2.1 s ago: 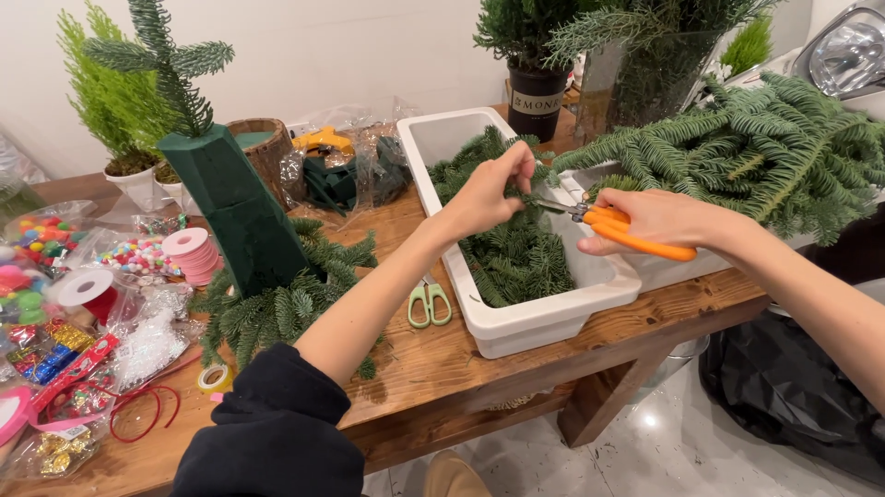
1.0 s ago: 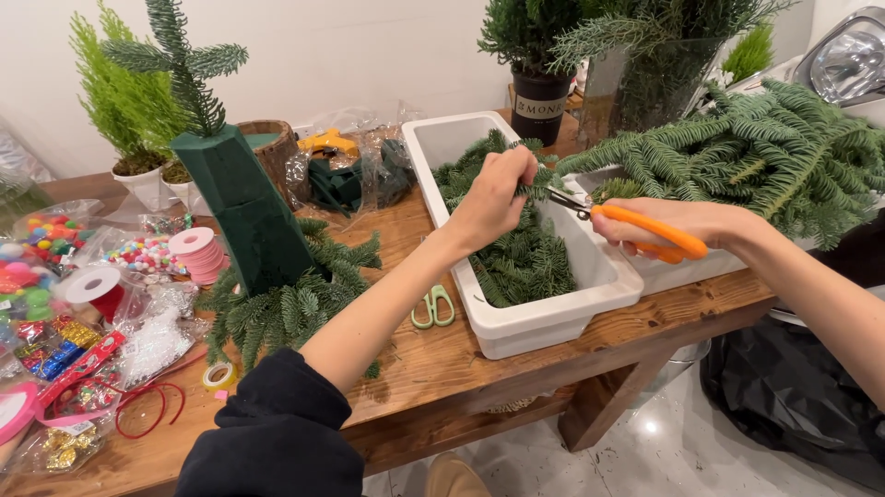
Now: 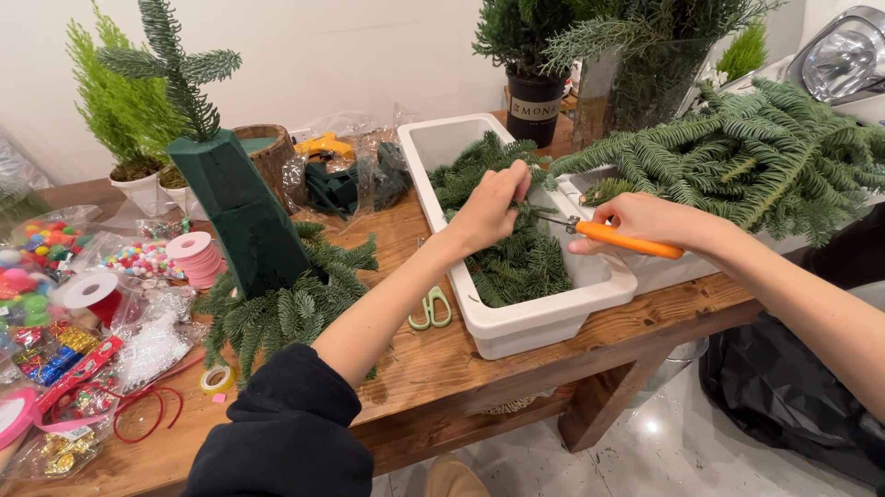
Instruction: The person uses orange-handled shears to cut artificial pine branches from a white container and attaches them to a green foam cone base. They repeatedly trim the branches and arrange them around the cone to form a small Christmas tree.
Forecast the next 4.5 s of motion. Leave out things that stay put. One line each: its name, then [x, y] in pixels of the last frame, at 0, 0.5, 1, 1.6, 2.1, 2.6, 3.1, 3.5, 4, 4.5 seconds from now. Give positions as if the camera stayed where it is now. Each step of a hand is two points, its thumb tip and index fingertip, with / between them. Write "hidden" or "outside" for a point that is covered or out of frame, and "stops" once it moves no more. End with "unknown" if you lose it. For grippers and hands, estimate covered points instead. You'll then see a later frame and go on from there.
orange-handled shears: [600, 232] [604, 226] [603, 228] [441, 384] [410, 382] [403, 389] stops
small pine sprig: [524, 207] [523, 198] [520, 178] [147, 311] [131, 327] [180, 328] [140, 321] [255, 317] [358, 297] [311, 309]
green foam cone with pine branches: [245, 217] [245, 217] [245, 217] [245, 217] [245, 217] [223, 218] [211, 224] [171, 228] [192, 232] [188, 234]
left hand: [513, 210]/[521, 195] [520, 209]/[513, 183] [477, 201]/[508, 183] [153, 276]/[128, 259] [152, 298]/[151, 287] [187, 306]/[187, 289] [146, 295]/[137, 275] [218, 280]/[205, 270] [230, 242]/[158, 206] [221, 252]/[173, 207]
right hand: [581, 254]/[602, 247] [577, 252]/[597, 231] [570, 251]/[609, 229] [401, 404]/[429, 382] [354, 355]/[385, 333] [144, 267]/[229, 198] [169, 263]/[241, 200] [242, 290]/[253, 261] [359, 272]/[358, 272] [283, 299]/[292, 302]

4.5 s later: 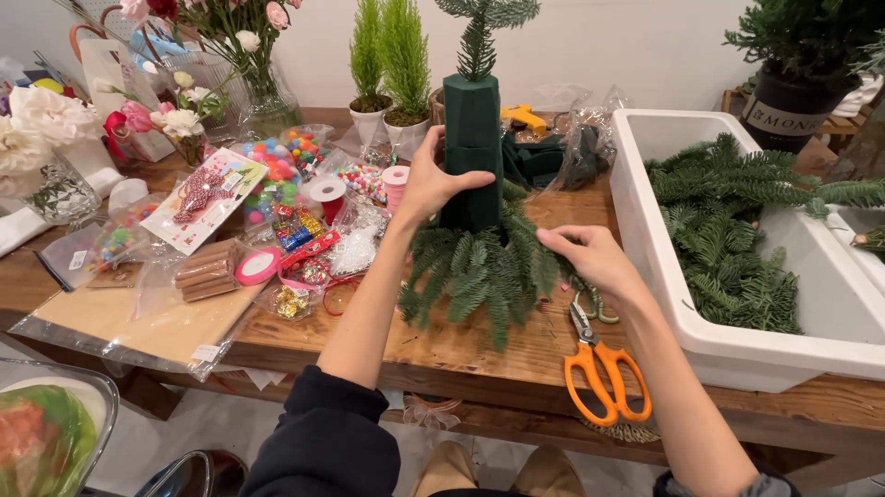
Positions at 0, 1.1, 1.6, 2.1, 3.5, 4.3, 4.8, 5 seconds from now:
small pine sprig: [556, 255] [537, 251] [538, 267] [540, 266] [533, 260] [535, 264] [533, 256] [524, 261]
left hand: [496, 180]/[463, 131] [498, 176]/[467, 127] [498, 176]/[467, 127] [499, 177]/[469, 127] [505, 181]/[474, 133] [509, 179]/[477, 134] [508, 177]/[475, 129] [489, 177]/[445, 126]
right hand: [537, 238]/[536, 244] [516, 228]/[514, 228] [513, 239]/[513, 240] [516, 234]/[517, 242] [510, 231]/[509, 235] [514, 239]/[519, 237] [512, 230]/[523, 226] [534, 254]/[555, 239]

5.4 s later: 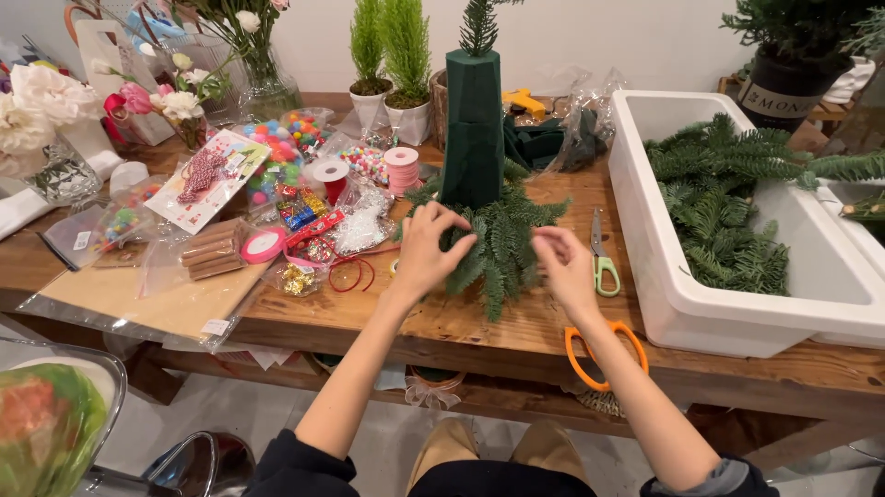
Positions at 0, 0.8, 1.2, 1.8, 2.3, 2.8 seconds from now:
orange-handled shears: [597, 345] [597, 345] [597, 345] [591, 333] [580, 321] [594, 334]
left hand: [476, 241]/[467, 233] [512, 246]/[514, 237] [472, 164]/[440, 125] [499, 160]/[462, 118] [594, 135]/[601, 114] [676, 165]/[691, 139]
right hand: [535, 239]/[532, 230] [549, 242]/[547, 239] [571, 297]/[556, 292] [585, 345]/[594, 323] [572, 344]/[592, 318] [574, 330]/[595, 310]

